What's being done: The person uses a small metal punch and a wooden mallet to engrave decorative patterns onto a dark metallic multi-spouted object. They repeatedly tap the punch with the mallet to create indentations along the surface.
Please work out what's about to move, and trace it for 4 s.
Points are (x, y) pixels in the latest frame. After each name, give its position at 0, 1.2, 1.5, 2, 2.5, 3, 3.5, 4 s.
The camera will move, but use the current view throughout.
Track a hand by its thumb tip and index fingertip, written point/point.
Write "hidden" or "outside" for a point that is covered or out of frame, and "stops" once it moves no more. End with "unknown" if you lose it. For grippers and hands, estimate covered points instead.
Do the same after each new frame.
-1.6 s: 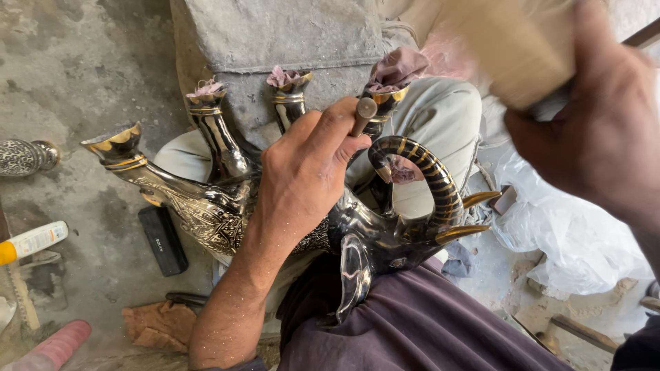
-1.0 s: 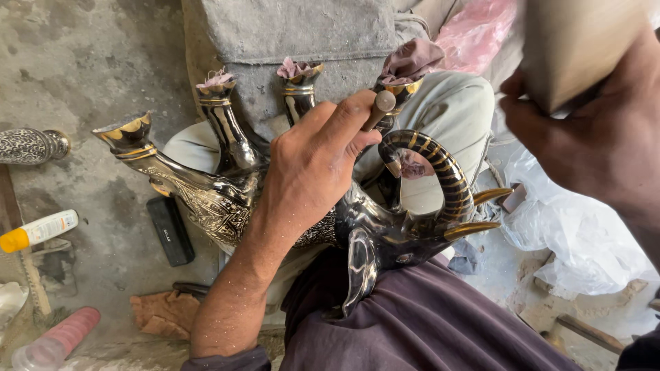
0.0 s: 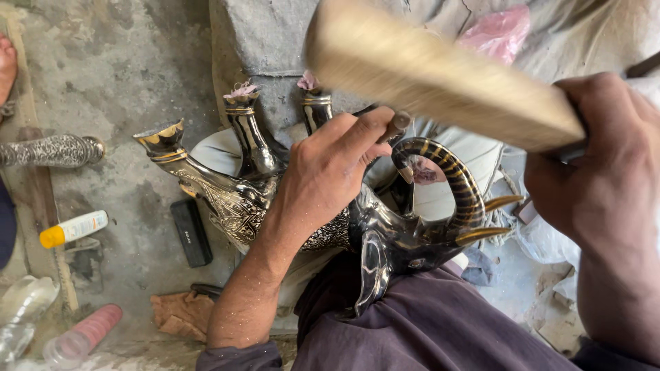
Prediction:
small metal punch: (396, 126) (375, 133) (379, 133) (384, 132) (384, 130) (383, 126) stops
flat wooden mallet stick: (464, 91) (539, 89) (548, 111) (524, 100) (502, 89) (550, 49) (604, 93) (586, 100)
left hand: (387, 152)/(391, 115) (395, 139)/(383, 131) (393, 138)/(380, 126) (396, 137)/(387, 121) (397, 134)/(389, 120) stops
right hand: (536, 129)/(549, 106) (589, 126)/(621, 103) (603, 98)/(616, 73) (588, 102)/(597, 67) (580, 111)/(583, 58) (570, 95)/(577, 54) (561, 108)/(580, 69) (546, 108)/(562, 94)

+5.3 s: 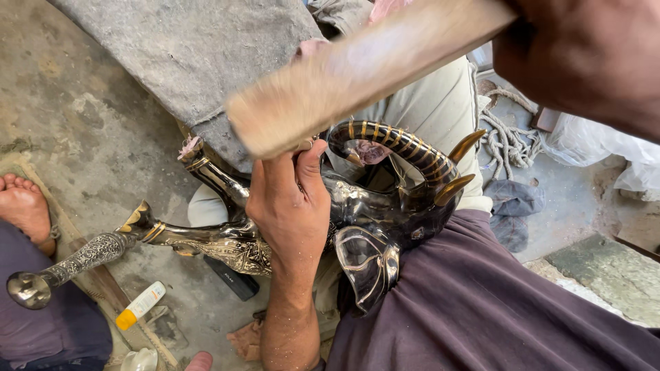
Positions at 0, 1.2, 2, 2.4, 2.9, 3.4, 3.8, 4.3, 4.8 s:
small metal punch: (304, 145) (306, 148) (296, 146) (304, 152) (237, 207) (263, 190) (265, 191) (256, 187) (323, 159)
flat wooden mallet stick: (397, 60) (384, 65) (491, 23) (392, 67) (492, 27) (459, 116) (458, 119) (463, 126) (542, 29)
left hand: (321, 140)/(302, 138) (323, 144)/(301, 141) (322, 143)/(299, 138) (321, 146)/(299, 140) (272, 194)/(235, 191) (276, 195)/(260, 180) (276, 195)/(260, 180) (276, 185)/(252, 175) (340, 153)/(324, 136)
right hand: (485, 43)/(483, 16) (486, 35)/(472, 23) (490, 43)/(497, 49) (477, 51)/(467, 30) (468, 100)/(491, 60) (446, 153)/(460, 134) (445, 151)/(457, 133) (448, 157)/(459, 132) (509, 165)/(556, 44)

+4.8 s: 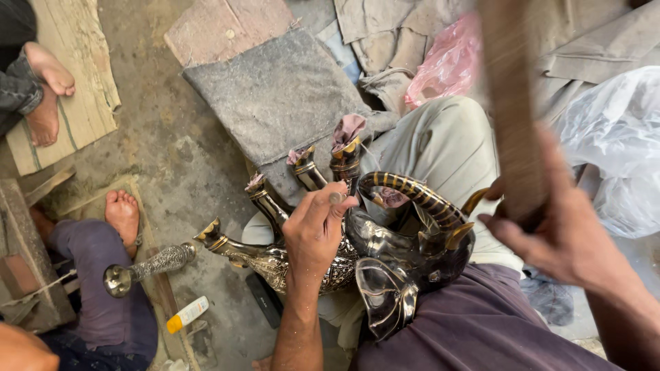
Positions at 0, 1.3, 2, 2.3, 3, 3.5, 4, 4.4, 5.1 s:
small metal punch: (336, 200) hidden (351, 193) (351, 194) (340, 189) (347, 181) (352, 182) (346, 192) (348, 188)
flat wooden mallet stick: (516, 118) (372, 189) (380, 153) (365, 163) (430, 155) (403, 153) (441, 153) (372, 169) (439, 164)
left hand: (351, 197)/(339, 183) (349, 200)/(347, 179) (358, 202)/(352, 184) (358, 199)/(353, 179) (351, 197)/(338, 179) stops
right hand: (493, 223)/(529, 130) (423, 268)/(435, 189) (427, 259)/(440, 186) (419, 262)/(434, 179) (445, 237)/(468, 161) (431, 243)/(435, 158) (446, 238)/(461, 171) (435, 244)/(453, 163) (440, 247)/(458, 172)

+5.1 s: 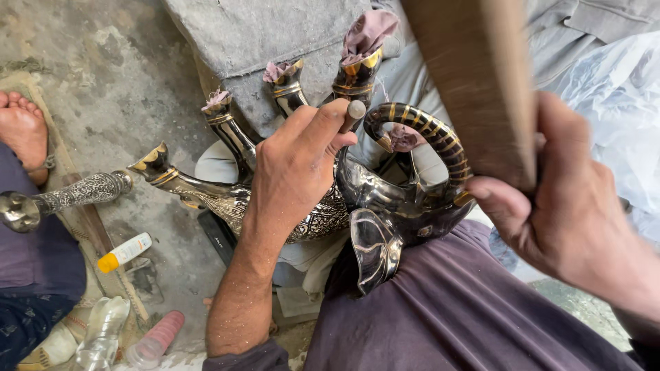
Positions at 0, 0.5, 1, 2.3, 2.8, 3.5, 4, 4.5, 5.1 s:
small metal punch: (352, 115) (348, 127) (356, 120) (343, 131) (341, 130) (364, 121) (368, 120) (314, 134) (328, 144)
flat wooden mallet stick: (483, 93) (375, 98) (402, 86) (497, 45) (502, 51) (504, 40) outside (497, 38) (464, 64)
left hand: (353, 136)/(348, 100) (355, 138)/(352, 103) (351, 140)/(354, 104) (348, 148)/(339, 115) (351, 143)/(343, 109) (350, 143)/(355, 110) (352, 144)/(357, 113) (339, 139)/(321, 121) (339, 150)/(323, 132)
right hand: (463, 198)/(503, 106) (478, 201)/(514, 124) (470, 210)/(502, 125) (510, 67)/(518, 34) (513, 34)/(514, 23) (489, 47)/(495, 39) (496, 54)/(501, 44) (524, 50)/(529, 21) (487, 55)/(481, 13)

